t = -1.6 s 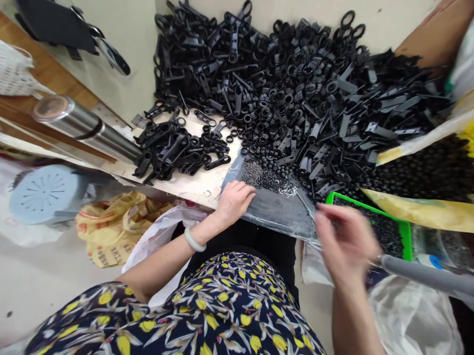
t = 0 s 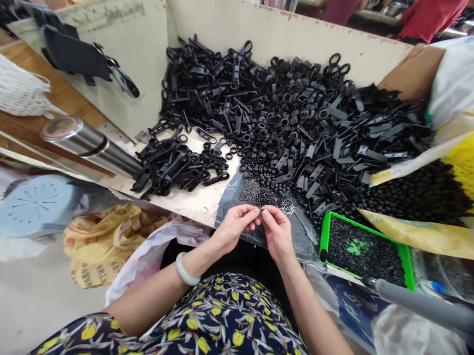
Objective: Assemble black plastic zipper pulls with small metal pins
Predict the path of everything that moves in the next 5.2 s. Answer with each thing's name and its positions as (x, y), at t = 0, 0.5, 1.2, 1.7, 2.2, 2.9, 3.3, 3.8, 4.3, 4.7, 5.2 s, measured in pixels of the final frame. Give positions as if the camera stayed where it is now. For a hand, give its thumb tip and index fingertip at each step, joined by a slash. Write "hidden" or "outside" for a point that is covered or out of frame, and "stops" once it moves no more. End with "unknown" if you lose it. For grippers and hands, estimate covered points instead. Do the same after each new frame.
small black button with spring: (261, 212) (259, 217) (262, 218) (259, 215) (261, 222) (257, 222) (252, 220) hidden hidden hidden hidden
left hand: (262, 211)/(260, 217) (261, 215)/(259, 220) (264, 217)/(261, 222) (259, 213)/(258, 220) (218, 180)/(216, 179) (260, 220)/(256, 214) (257, 225)/(255, 218) (258, 228)/(256, 221) (253, 230)/(256, 222) (253, 233)/(255, 222) (253, 235)/(251, 219)
right hand: (263, 212)/(263, 210) (262, 218)/(262, 217) (265, 221)/(262, 219) (264, 221)/(261, 215) (263, 228)/(260, 223) (261, 226)/(259, 222) (256, 226)/(253, 222) (256, 228)/(250, 225) (255, 226)/(253, 227) (256, 224)/(256, 230) (253, 229)/(252, 222)

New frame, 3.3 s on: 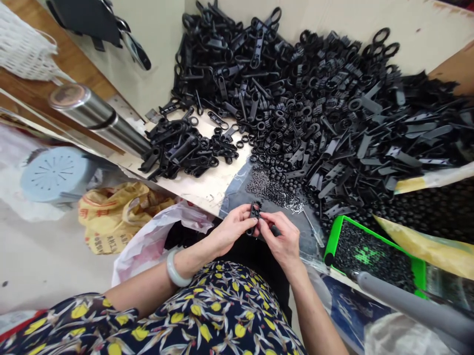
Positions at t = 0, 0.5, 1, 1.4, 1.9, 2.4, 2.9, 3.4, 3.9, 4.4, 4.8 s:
flat black plastic clip plate: hidden hidden hidden hidden hidden hidden (304, 175) (303, 181) (258, 224) (269, 227) (261, 228)
left hand: (264, 221)/(262, 213) (265, 223)/(263, 216) (259, 224)/(262, 217) (258, 227)/(261, 216) (258, 229)/(258, 213) (254, 235)/(256, 214) (261, 212)/(259, 207) (261, 211)/(258, 202) (264, 210)/(258, 204) (262, 217)/(262, 205) (266, 219)/(267, 212)

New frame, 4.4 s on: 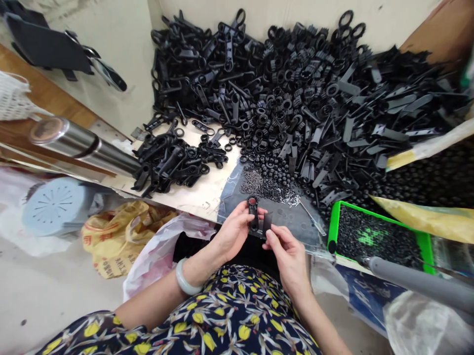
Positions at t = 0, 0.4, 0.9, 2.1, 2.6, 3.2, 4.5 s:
black zipper pull with ring end: (253, 214) (257, 217) (257, 219) (254, 206) (253, 208) (257, 207) (263, 208)
flat black plastic clip plate: (267, 225) (259, 227) (259, 230) (255, 213) hidden hidden hidden
left hand: (257, 216)/(256, 204) (261, 217)/(262, 210) (265, 216)/(263, 211) (260, 214)/(263, 209) (258, 220)/(260, 208) (254, 222)/(260, 208) (284, 184)/(286, 183)
right hand: (267, 233)/(264, 227) (260, 233)/(261, 217) (259, 234)/(270, 226) (258, 226)/(269, 207) (250, 212)/(247, 206) (253, 212)/(251, 208) (262, 221)/(255, 210)

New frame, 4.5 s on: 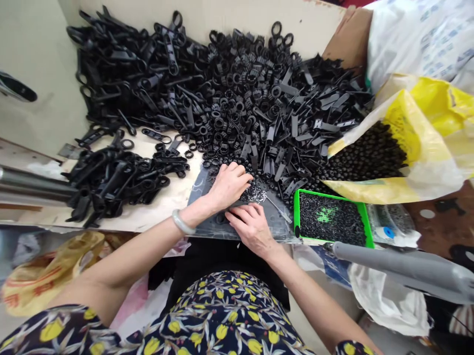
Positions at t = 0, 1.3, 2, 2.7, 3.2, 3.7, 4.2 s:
grey electric screwdriver: (396, 266) (396, 266) (396, 266) (396, 266) (396, 266) (388, 256) (301, 219)
black zipper pull with ring end: (231, 210) (242, 219) (244, 218) (243, 219) hidden hidden hidden
left hand: (248, 183)/(250, 181) (246, 219)/(247, 216) stops
right hand: (232, 223)/(223, 214) (252, 201)/(253, 204) (256, 218)/(254, 219) (253, 220)/(252, 220) (250, 220)/(244, 216) (347, 254)/(362, 244) (274, 206)/(281, 205)

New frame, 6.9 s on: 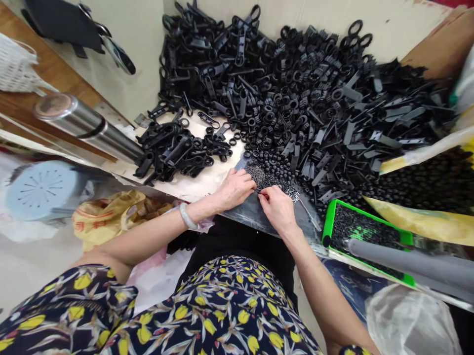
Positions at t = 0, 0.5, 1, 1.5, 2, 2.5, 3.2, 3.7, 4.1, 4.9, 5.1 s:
black zipper pull with ring end: hidden hidden hidden hidden hidden hidden hidden (245, 191) (242, 196) (253, 210) (253, 208)
small black button with spring: (258, 192) (259, 199) (256, 205) (259, 210) (259, 209) (259, 202) (268, 204) hidden hidden (257, 210) hidden
left hand: (253, 189)/(252, 191) (259, 198)/(258, 204) (260, 205)/(258, 210) (263, 209)/(259, 215) (264, 209)/(260, 215) (264, 198)/(260, 207) (225, 144)/(222, 142) (237, 202)/(245, 191) (239, 200)/(243, 191) (262, 213)/(261, 203) (262, 215)/(262, 205)
right hand: (261, 194)/(260, 196) (263, 200)/(262, 198) (260, 207)/(258, 206) (265, 217)/(258, 211) (264, 212)/(260, 210) (263, 207)/(259, 201) (272, 208)/(270, 205) (274, 216)/(271, 213) (267, 212)/(265, 211) (262, 213)/(258, 210) (260, 214)/(256, 211)

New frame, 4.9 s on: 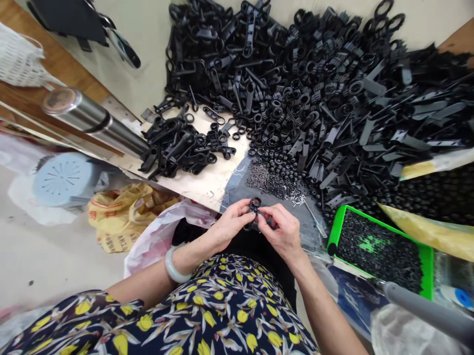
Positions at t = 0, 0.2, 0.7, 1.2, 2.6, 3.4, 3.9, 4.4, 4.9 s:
black zipper pull with ring end: (253, 212) (254, 210) (253, 212) hidden (257, 203) (249, 203) (249, 207) (249, 213) (250, 213)
small black button with spring: (258, 212) hidden hidden hidden (273, 205) (263, 209) (264, 210) (263, 212) (265, 214)
left hand: (262, 216)/(262, 205) (262, 218)/(264, 207) (258, 219)/(260, 206) (246, 204)/(264, 192) (253, 204)/(257, 203) (264, 207)/(256, 215) (265, 210)/(258, 215) (265, 212)/(261, 219) (268, 212)/(263, 220)
right hand: (263, 216)/(259, 212) (261, 216)/(257, 213) (260, 220)/(256, 217) (272, 207)/(267, 204) (276, 208)/(272, 207) (269, 212)/(263, 211) (267, 214)/(263, 212) (266, 219)/(263, 213) (267, 219)/(265, 214)

